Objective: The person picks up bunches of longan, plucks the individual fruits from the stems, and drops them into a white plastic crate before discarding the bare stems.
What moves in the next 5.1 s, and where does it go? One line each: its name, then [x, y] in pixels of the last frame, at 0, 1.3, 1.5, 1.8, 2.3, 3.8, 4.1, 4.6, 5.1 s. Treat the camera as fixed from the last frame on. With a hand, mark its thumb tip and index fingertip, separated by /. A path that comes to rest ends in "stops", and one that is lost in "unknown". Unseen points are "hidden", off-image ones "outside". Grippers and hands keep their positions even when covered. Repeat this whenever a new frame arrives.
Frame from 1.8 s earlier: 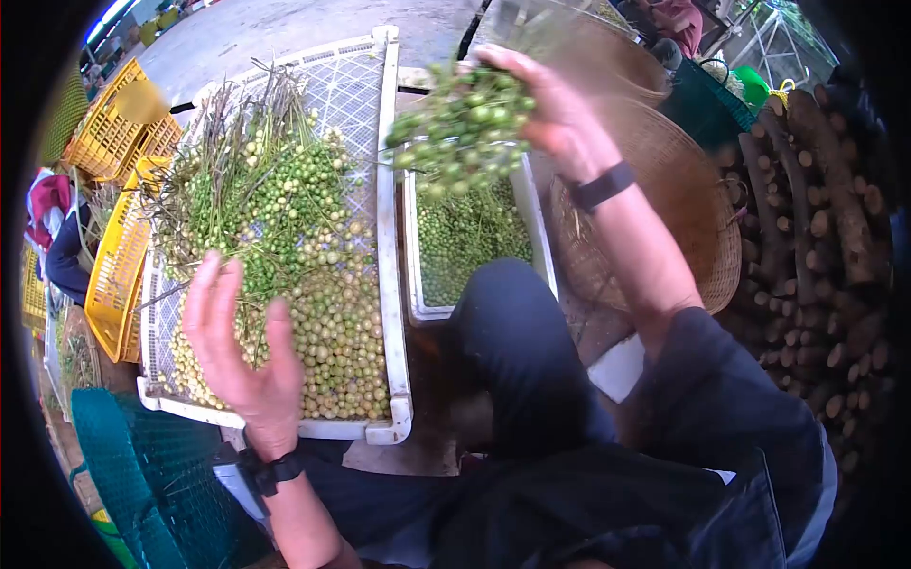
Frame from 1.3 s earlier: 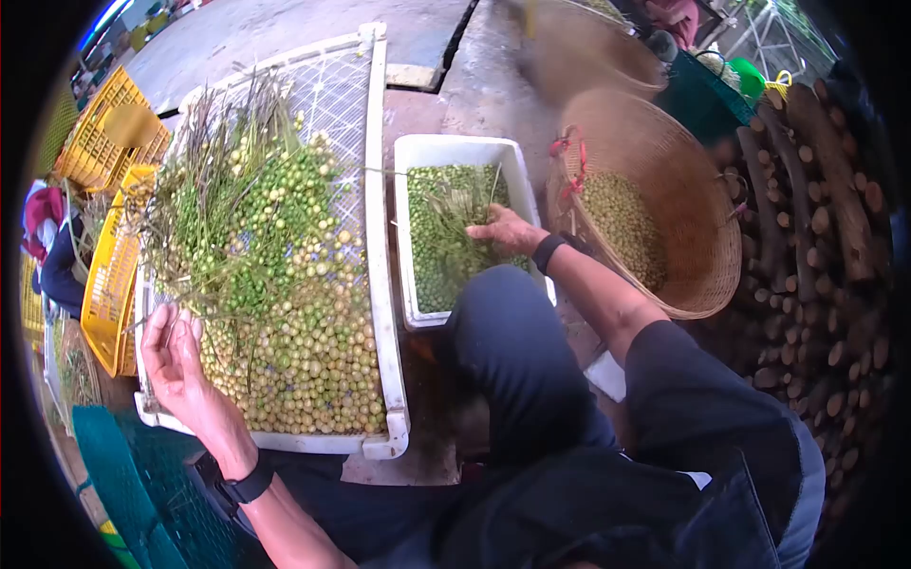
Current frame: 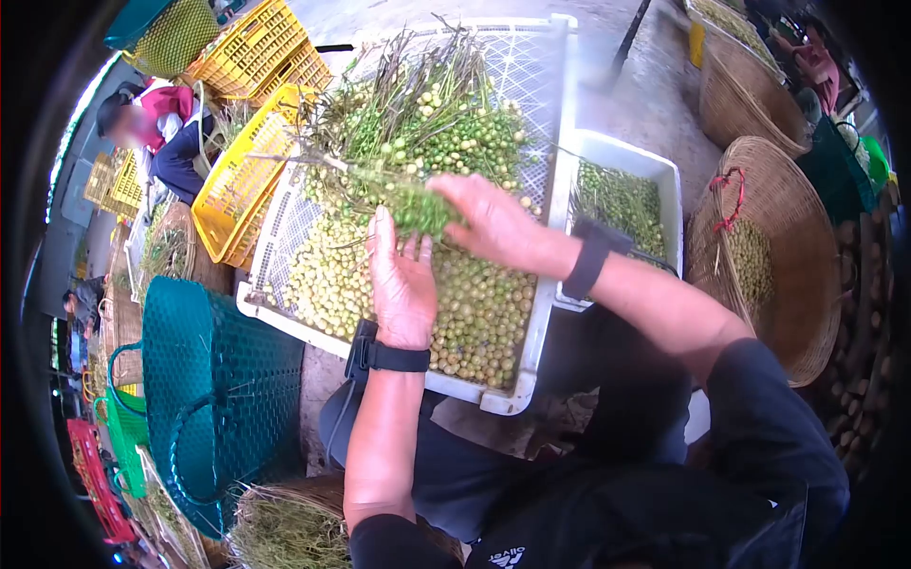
green longan bunch: [399, 196] [422, 245] [419, 247] [409, 249] [408, 248] [328, 258] [328, 263] [314, 274] [339, 277]
left hand: [379, 214]/[391, 206] [398, 211]/[391, 200] [393, 209]/[391, 201] [380, 208]/[383, 205] [390, 207]/[389, 203] [268, 245]/[292, 216] [270, 244]/[288, 221] [267, 249]/[272, 232] [287, 231]/[312, 194]
right hand: [450, 229]/[429, 186] [427, 214]/[436, 222] [424, 222]/[435, 232] [431, 222]/[434, 235] [419, 227]/[427, 227] [448, 194]/[438, 191] [435, 236]/[429, 242] [439, 209]/[434, 213] [466, 146]/[447, 153]

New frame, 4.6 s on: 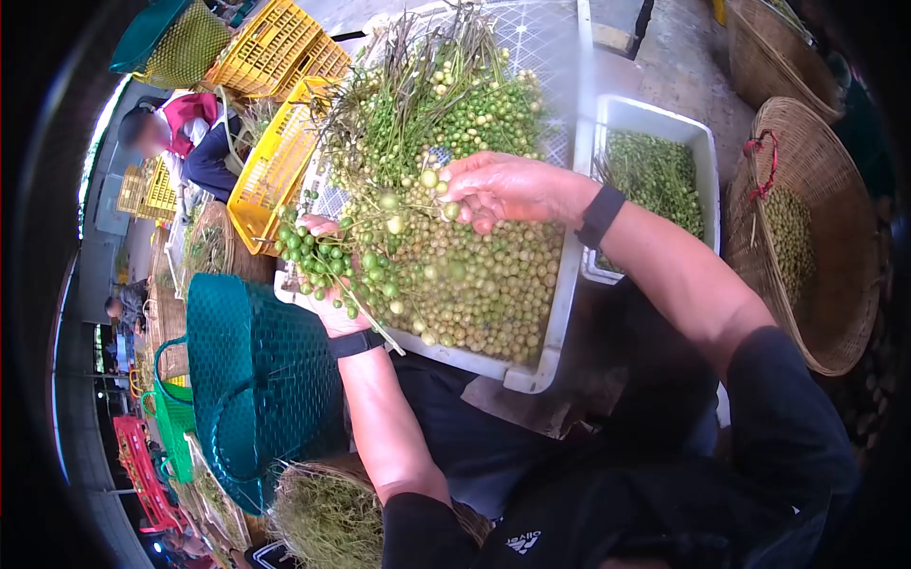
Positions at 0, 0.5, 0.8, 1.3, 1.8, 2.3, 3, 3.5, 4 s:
green longan bunch: [333, 262] [351, 265] [397, 254] [391, 253] [404, 248] [381, 255] [364, 273] [344, 281] [328, 283]
left hand: [287, 242]/[290, 226] [298, 226]/[318, 189] [339, 209]/[372, 186] [331, 214]/[371, 184] [347, 207]/[382, 186] [327, 216]/[359, 192] [322, 232]/[334, 209] [294, 237]/[303, 223] [284, 241]/[285, 233]
right hand: [445, 191]/[441, 194] [463, 126]/[448, 133] [431, 186]/[417, 181] [423, 214]/[420, 217] [428, 204]/[433, 217] [439, 171]/[423, 182] [444, 228]/[437, 237] [441, 284]/[425, 279] [446, 214]/[434, 228]

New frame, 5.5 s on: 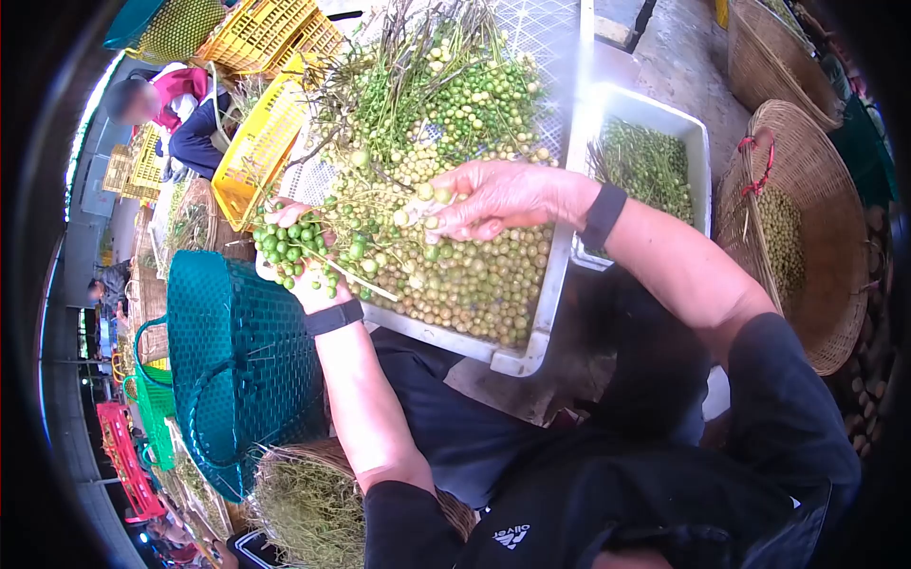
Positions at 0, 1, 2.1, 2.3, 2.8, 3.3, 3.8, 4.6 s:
left hand: [261, 240]/[270, 200] [263, 229]/[270, 205] [274, 222]/[285, 197] [273, 219]/[274, 207] [275, 220]/[277, 205] [281, 222]/[284, 207] [269, 227]/[273, 209] [254, 240]/[257, 218]
right hand: [438, 228]/[424, 224] [421, 251]/[412, 270] [414, 251]/[404, 264] [425, 229]/[408, 242] [415, 215]/[404, 224] [406, 236]/[395, 257] [422, 225]/[419, 233] [425, 197]/[421, 218]

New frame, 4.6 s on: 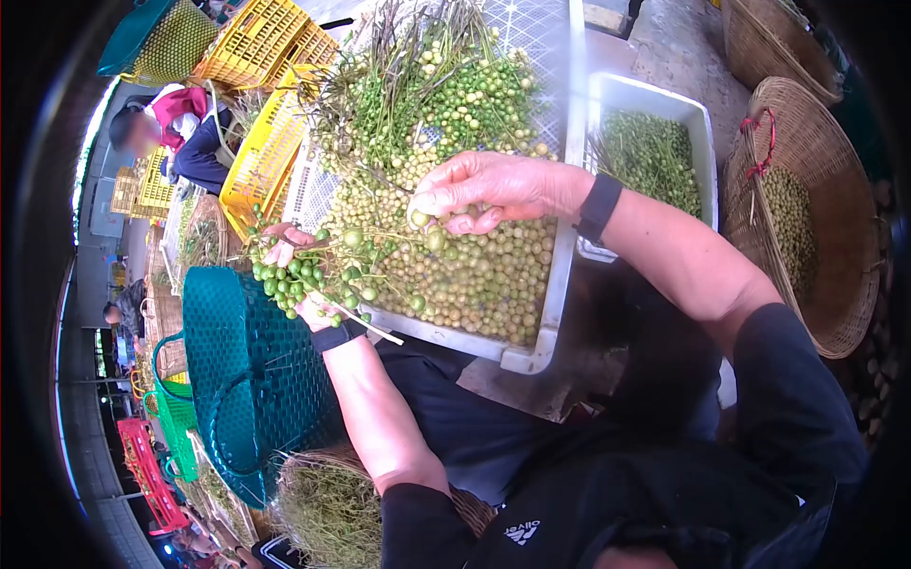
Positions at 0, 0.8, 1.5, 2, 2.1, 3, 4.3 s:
green longan bunch: [307, 273] [341, 247] [687, 60] hidden hidden hidden hidden
left hand: [260, 256]/[262, 235] [271, 220]/[298, 192] [586, 47]/[560, 34] [470, 181]/[477, 170] [482, 180]/[489, 170] [411, 196]/[418, 194] [391, 190]/[402, 189]
right hand: [420, 205]/[419, 225] [414, 184]/[395, 161] [676, 93]/[664, 81] [645, 119]/[639, 104] [589, 125]/[582, 112] [478, 150]/[466, 160] [443, 167]/[440, 185]

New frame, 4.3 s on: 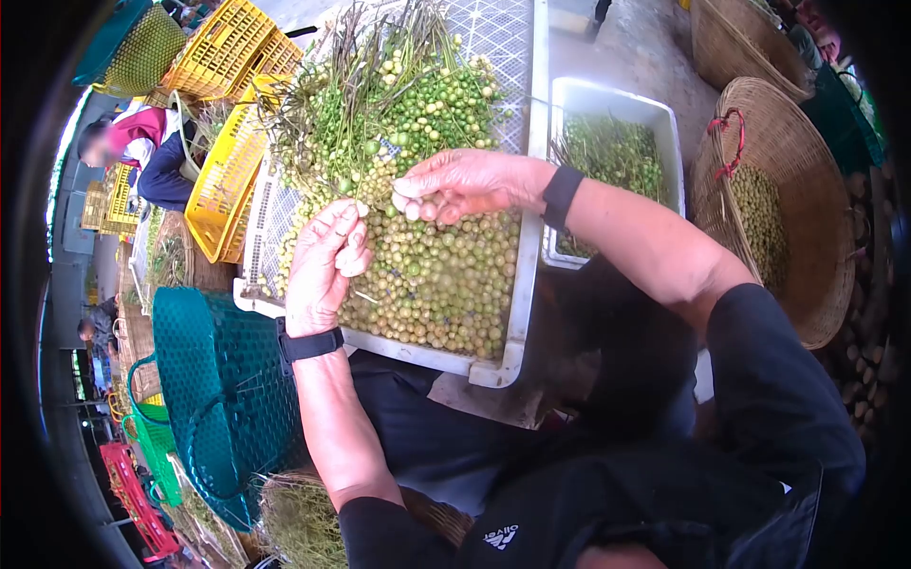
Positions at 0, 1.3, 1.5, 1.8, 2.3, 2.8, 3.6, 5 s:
large yellow longan bunch: hidden hidden hidden [299, 134] [294, 116] [290, 100] [226, 222] [353, 203]
left hand: [348, 210]/[360, 208] [331, 231]/[319, 208] [303, 221]/[298, 188] [333, 189]/[323, 167] [299, 132]/[252, 137] [280, 99]/[270, 102] [168, 142]/[179, 148] [302, 181]/[320, 175]
right hand: [401, 184]/[398, 202] [643, 172]/[647, 171] [661, 190]/[664, 185] [633, 176]/[632, 166] [614, 182]/[610, 169] [610, 183]/[602, 169] [514, 217]/[516, 197] [393, 150]/[377, 104]

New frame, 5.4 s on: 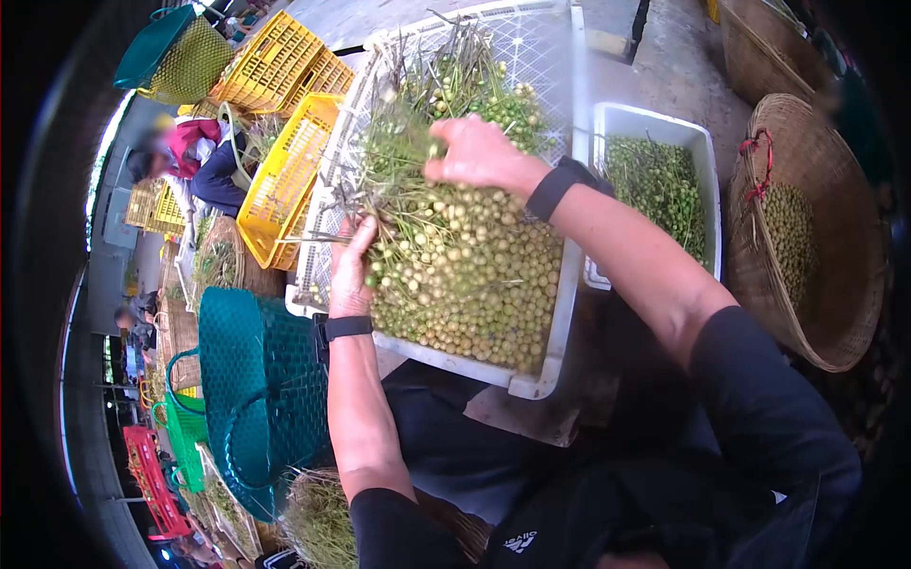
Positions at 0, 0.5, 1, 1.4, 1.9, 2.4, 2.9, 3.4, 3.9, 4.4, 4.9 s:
large yellow longan bunch: [406, 245] [406, 242] [398, 241] [370, 273] [405, 280] [399, 294] [408, 299] stops
yellow longan bunch with green stems: [434, 178] [458, 147] [469, 148] stops
left hand: [370, 222]/[369, 210] [386, 221]/[367, 208] [373, 221]/[369, 205] [318, 251]/[332, 238] [379, 247]/[390, 236] [376, 273]/[385, 263] [352, 295]/[378, 284] [334, 302]/[367, 298] [334, 300]/[356, 303] [341, 301]/[362, 300] [330, 279]/[353, 293]
right hand: [433, 168]/[437, 130] [447, 111]/[476, 98] [424, 210]/[413, 184] [405, 183]/[397, 180] [415, 195]/[412, 212] [420, 215]/[422, 230] [406, 269]/[409, 269] [420, 258]/[419, 264] [428, 225]/[434, 246] [428, 227]/[436, 241] [434, 270]/[435, 274]

